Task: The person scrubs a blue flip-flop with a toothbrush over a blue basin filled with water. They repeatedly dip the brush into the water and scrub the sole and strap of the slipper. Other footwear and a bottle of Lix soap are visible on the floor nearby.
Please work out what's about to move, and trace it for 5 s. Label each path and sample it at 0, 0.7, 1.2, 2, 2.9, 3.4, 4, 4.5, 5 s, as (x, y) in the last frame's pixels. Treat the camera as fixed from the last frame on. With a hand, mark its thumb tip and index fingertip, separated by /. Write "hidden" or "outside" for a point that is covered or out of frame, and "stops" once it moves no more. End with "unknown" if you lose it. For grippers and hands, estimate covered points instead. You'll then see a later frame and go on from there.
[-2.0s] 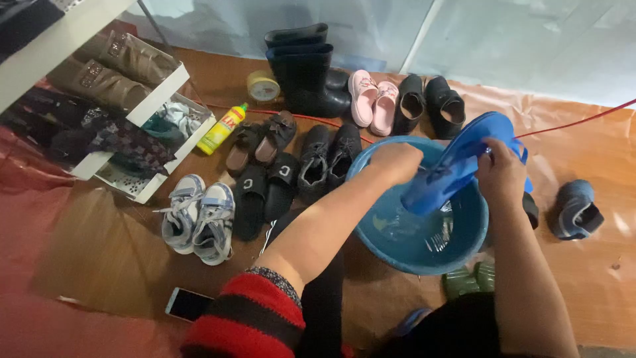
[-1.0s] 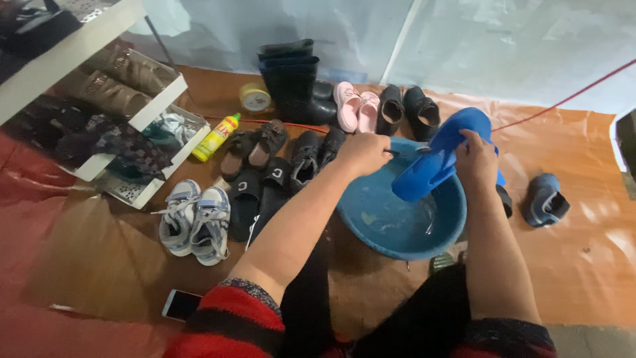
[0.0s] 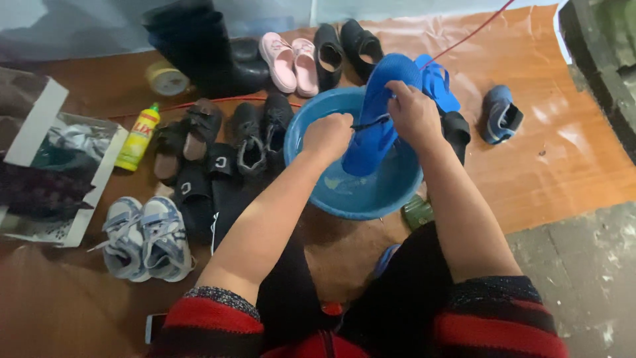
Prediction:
blue flip-flop: (379, 115) (409, 94) (412, 93) (433, 103) (419, 95) (416, 101) (412, 104) (411, 100) (403, 102)
black toothbrush: (365, 125) (361, 156) (353, 158) (360, 155) (357, 145) (361, 134) (352, 140) (349, 137) (362, 156)
left hand: (349, 126)/(346, 128) (337, 154)/(342, 161) (332, 157)/(335, 165) (341, 148)/(342, 151) (342, 139)/(341, 147) (342, 132)/(342, 135) (334, 134)/(337, 141) (335, 133)/(333, 140) (343, 150)/(341, 156)
right hand: (392, 100)/(388, 86) (429, 86)/(427, 68) (433, 83)/(431, 67) (444, 94)/(450, 81) (441, 84)/(440, 73) (438, 89)/(438, 76) (432, 92)/(432, 79) (433, 89)/(434, 76) (424, 93)/(424, 80)

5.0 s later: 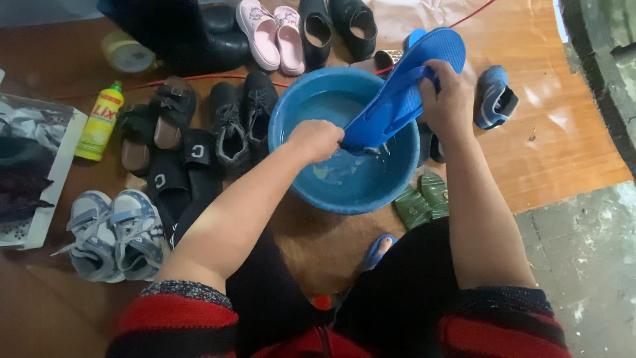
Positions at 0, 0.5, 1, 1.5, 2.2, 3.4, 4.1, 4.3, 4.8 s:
blue flip-flop: (401, 91) (395, 96) (374, 120) (377, 113) (376, 116) (372, 112) (367, 116) (371, 114) (368, 122)
black toothbrush: (355, 148) (357, 146) (354, 86) (345, 122) (345, 100) (348, 117) (348, 122) (331, 70) (344, 92)
left hand: (335, 142)/(332, 148) (340, 142)/(339, 146) (332, 92)/(335, 90) (323, 124)/(319, 135) (320, 102)/(321, 112) (333, 111)/(335, 115) (327, 118)/(330, 124) (310, 83)/(313, 83) (326, 101)/(321, 107)
right hand: (426, 81)/(426, 66) (415, 85)/(417, 64) (384, 107)/(390, 89) (389, 103)/(389, 84) (391, 103)/(392, 84) (388, 96)/(389, 80) (383, 100)/(383, 84) (383, 102)/(384, 86) (378, 106)/(379, 90)

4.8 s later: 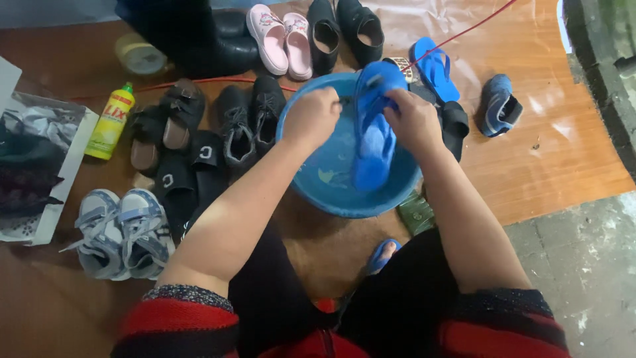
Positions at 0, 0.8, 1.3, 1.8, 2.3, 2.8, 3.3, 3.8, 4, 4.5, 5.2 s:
blue flip-flop: (376, 125) (361, 103) (380, 105) (372, 97) (377, 96) (393, 104) (394, 107) (381, 101) (389, 98) (401, 91) (414, 91)
black toothbrush: (354, 95) (400, 88) (411, 92) (401, 90) (376, 88) (363, 100) (374, 91) (380, 95) (380, 100) (382, 105) (368, 113)
left hand: (335, 104)/(331, 109) (363, 114)/(365, 110) (372, 120)/(370, 111) (374, 126)/(368, 109) (351, 97)/(349, 91) (348, 103)/(345, 108) (361, 107)/(357, 101) (366, 119)/(366, 96) (365, 128)/(363, 105) (368, 130)/(365, 108) (357, 130)/(355, 121)
right hand: (386, 110)/(387, 94) (373, 94)/(370, 94) (402, 83)/(397, 82) (379, 92)/(375, 93) (385, 92)/(388, 96) (416, 78)/(414, 87) (415, 79)/(413, 88) (406, 92)/(398, 101) (418, 90)/(409, 100) (433, 83)/(425, 91) (443, 82)/(434, 89)

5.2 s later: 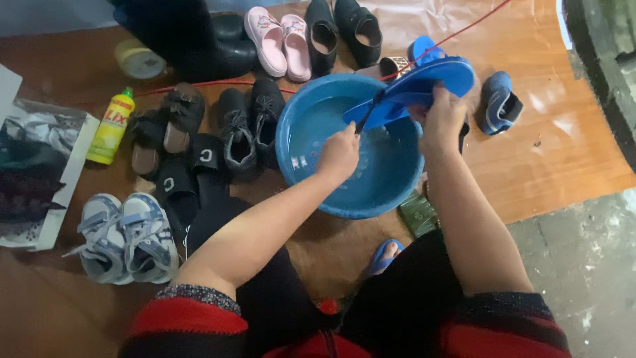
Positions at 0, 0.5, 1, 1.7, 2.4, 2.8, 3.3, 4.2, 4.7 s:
blue flip-flop: (410, 92) (421, 88) (425, 87) (422, 90) (441, 84) (442, 84) (425, 93) (398, 101) (407, 100)
black toothbrush: (366, 115) (370, 119) (364, 119) (364, 113) (345, 147) (355, 136) (370, 118) (371, 116) (366, 137)
left hand: (355, 132)/(352, 123) (359, 137)/(356, 127) (355, 139)/(351, 129) (353, 132)/(349, 119) (332, 160)/(336, 167) (335, 189)/(338, 189) (364, 138)/(361, 133) (368, 139)/(367, 123) (364, 154)/(362, 151)
right hand: (439, 82)/(431, 90) (453, 80)/(443, 89) (456, 76)/(447, 84) (458, 81)/(447, 91) (478, 78)/(465, 90) (474, 74)/(460, 90) (441, 84)/(433, 98) (410, 93)/(404, 113) (421, 92)/(417, 112)

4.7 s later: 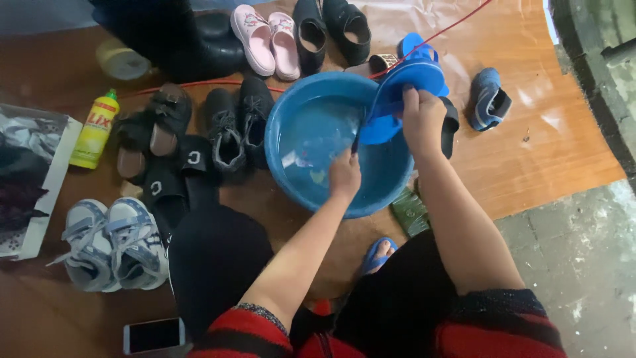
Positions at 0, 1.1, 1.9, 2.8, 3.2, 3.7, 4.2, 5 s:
blue flip-flop: (396, 98) (409, 88) (416, 86) (399, 97) (398, 95) (398, 95) (401, 96) (406, 93)
black toothbrush: (357, 136) (360, 132) (325, 150) (361, 132) (361, 126) (377, 111) (366, 117) (364, 130)
left hand: (354, 153)/(353, 150) (358, 153)/(360, 142) (321, 163)/(322, 164) (355, 147)/(358, 144) (357, 144)/(357, 134) (369, 136)/(366, 119) (359, 143)/(359, 130) (361, 152)/(360, 140)
right hand: (410, 90)/(407, 110) (436, 74)/(430, 98) (441, 74)/(435, 100) (415, 88)/(409, 107) (412, 83)/(407, 105) (412, 84)/(402, 107) (416, 85)/(415, 108) (424, 80)/(415, 106)

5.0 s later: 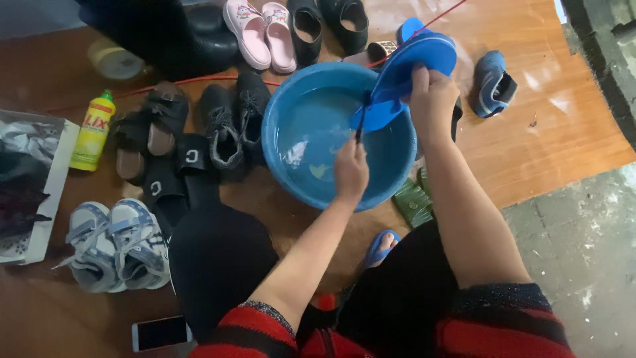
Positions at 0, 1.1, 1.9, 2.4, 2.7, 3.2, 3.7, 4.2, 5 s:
blue flip-flop: (402, 82) (343, 107) (347, 91) (325, 95) (323, 100) (324, 98) (324, 100) (316, 96) (329, 99)
black toothbrush: (362, 121) (379, 96) (345, 116) (349, 165) (362, 154) (383, 135) (339, 99) (366, 103) (356, 101)
left hand: (359, 144)/(358, 132) (359, 131)/(360, 123) (353, 125)/(351, 120) (330, 100)/(330, 106) (330, 113)/(328, 117) (334, 110)/(330, 116) (338, 107)/(335, 112) (334, 99)/(326, 110) (330, 96)/(327, 106)
right hand: (421, 67)/(412, 95) (358, 101)/(359, 100) (352, 120)/(342, 112) (359, 166)/(358, 167) (362, 169)/(368, 174) (398, 153)/(397, 144) (359, 124)/(350, 102) (376, 129)/(372, 112) (355, 122)/(359, 105)

